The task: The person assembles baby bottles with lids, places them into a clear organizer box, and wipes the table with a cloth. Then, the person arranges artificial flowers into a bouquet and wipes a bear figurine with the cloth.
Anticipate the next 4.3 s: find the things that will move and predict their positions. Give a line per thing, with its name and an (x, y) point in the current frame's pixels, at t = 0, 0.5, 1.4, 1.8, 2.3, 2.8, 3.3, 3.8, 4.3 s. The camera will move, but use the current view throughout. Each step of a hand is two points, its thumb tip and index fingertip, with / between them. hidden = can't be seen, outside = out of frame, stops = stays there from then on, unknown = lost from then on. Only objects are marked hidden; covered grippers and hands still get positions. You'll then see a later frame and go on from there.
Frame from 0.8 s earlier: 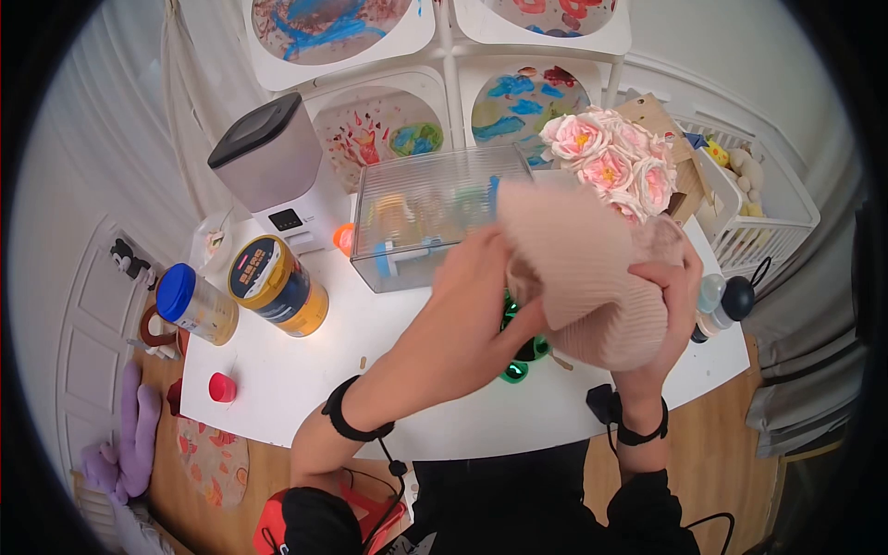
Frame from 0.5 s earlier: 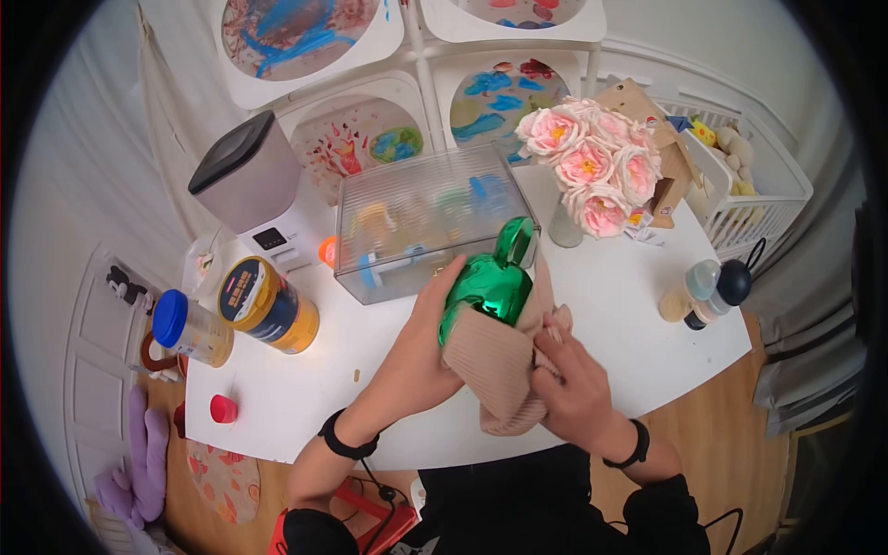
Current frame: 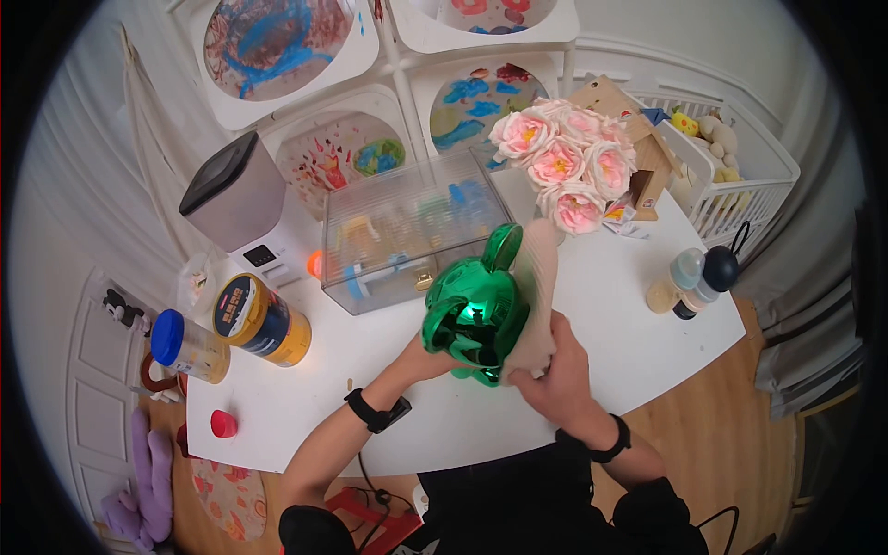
shiny green bear figurine: (476, 312) (367, 339) (480, 389) (395, 314) (387, 337) (367, 345) (564, 318) (658, 258) (644, 221)
beige ribbed cloth: (536, 305) (529, 326) (552, 335) (518, 385) (531, 351) (544, 317) (525, 372) stops
left hand: (487, 369)/(486, 325) (377, 352)/(402, 291) (457, 390)/(464, 338) (449, 377)/(425, 316) (360, 371)/(394, 275) (410, 385)/(380, 336) (563, 388)/(534, 299) (634, 324)/(618, 249) (497, 407)/(520, 355)
right hand: (511, 362)/(529, 326) (526, 376)/(522, 343) (542, 387)/(557, 312) (521, 448)/(500, 434) (541, 393)/(531, 345) (541, 387)/(530, 338) (539, 411)/(543, 327) (601, 308)/(621, 267) (602, 239)/(632, 222)

